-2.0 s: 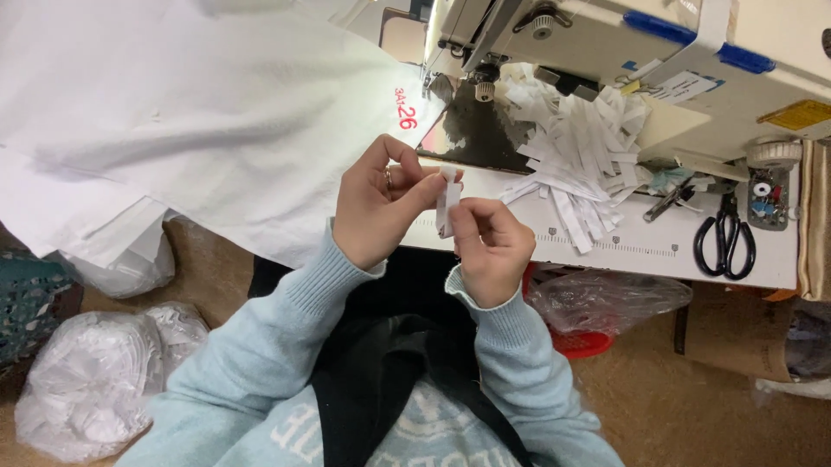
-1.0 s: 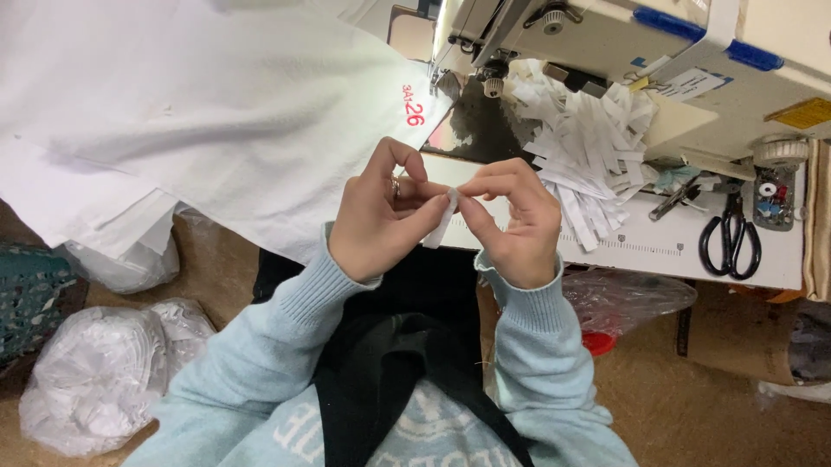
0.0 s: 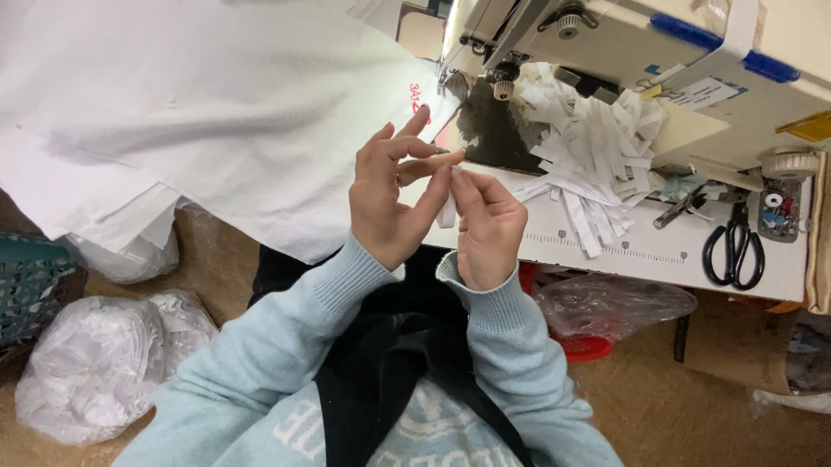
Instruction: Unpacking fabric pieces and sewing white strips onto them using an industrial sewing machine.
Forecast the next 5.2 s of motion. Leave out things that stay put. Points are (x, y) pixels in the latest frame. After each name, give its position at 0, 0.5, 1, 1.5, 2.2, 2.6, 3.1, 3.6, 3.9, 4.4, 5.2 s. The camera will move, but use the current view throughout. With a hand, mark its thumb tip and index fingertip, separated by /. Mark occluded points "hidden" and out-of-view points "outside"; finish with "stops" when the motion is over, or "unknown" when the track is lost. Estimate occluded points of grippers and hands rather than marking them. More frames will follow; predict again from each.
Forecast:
white fabric strip: (448, 205) (452, 116) (448, 125) (444, 124) (442, 109) (444, 107) (444, 106) (445, 102) (446, 101) outside outside
white fabric piece marked 3A1-26: (244, 114) (223, 92) (216, 91) (212, 83) (217, 66) (214, 65) (212, 68) (209, 67) (205, 66) (243, 96) outside
left hand: (446, 166)/(428, 161) (435, 118)/(439, 108) (431, 131)/(437, 118) (419, 131)/(436, 107) (418, 115)/(438, 92) (417, 113)/(435, 91) (414, 109)/(430, 90) (417, 111)/(430, 96) (424, 107)/(429, 97) outside unknown
right hand: (457, 172)/(453, 170) (467, 105)/(471, 100) (442, 115)/(447, 111) (446, 130)/(443, 114) (449, 115)/(441, 90) (457, 110)/(446, 94) (491, 77)/(456, 82) (490, 72)/(454, 82) (481, 85)/(450, 96) (401, 178)/(396, 158) (324, 57)/(353, 3)

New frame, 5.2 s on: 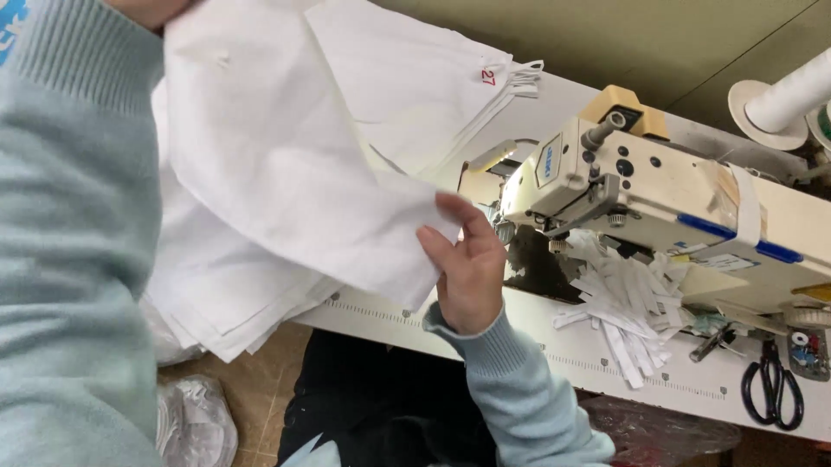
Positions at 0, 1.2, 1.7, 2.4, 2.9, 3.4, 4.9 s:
white fabric piece marked 3A1-26: (279, 149) (395, 67) (398, 109) (398, 109) (398, 109) (398, 109) hidden
white fabric piece marked 3A1-25: (221, 266) (221, 266) (242, 216) (328, 206) (320, 206) (357, 246) (357, 246)
white fabric strip: hidden hidden hidden hidden hidden (604, 288) (528, 354)
right hand: (426, 229)/(449, 192) (400, 144)/(413, 136) (389, 190)/(393, 189) (516, 261)/(533, 255) (579, 238)/(584, 244) (609, 285)/(613, 283) (536, 345)/(548, 324)

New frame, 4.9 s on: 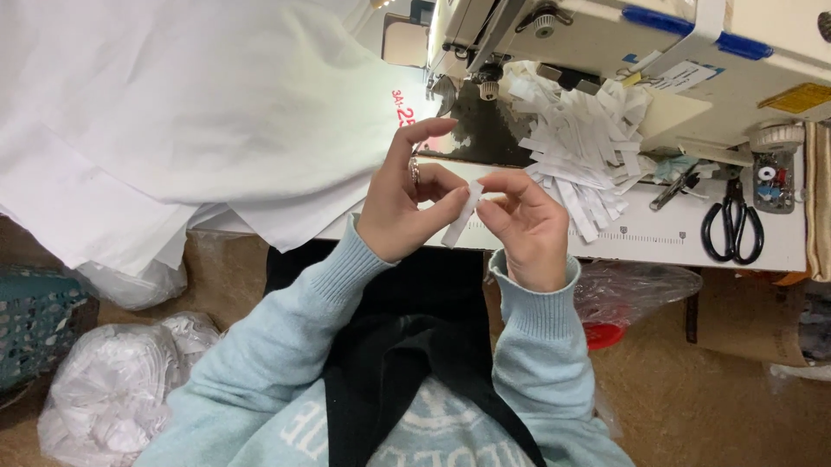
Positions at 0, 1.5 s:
white fabric strip: (462, 214) (445, 184)
left hand: (464, 193)/(450, 122) (439, 155)/(430, 132)
right hand: (471, 204)/(484, 180) (453, 164)/(454, 161)

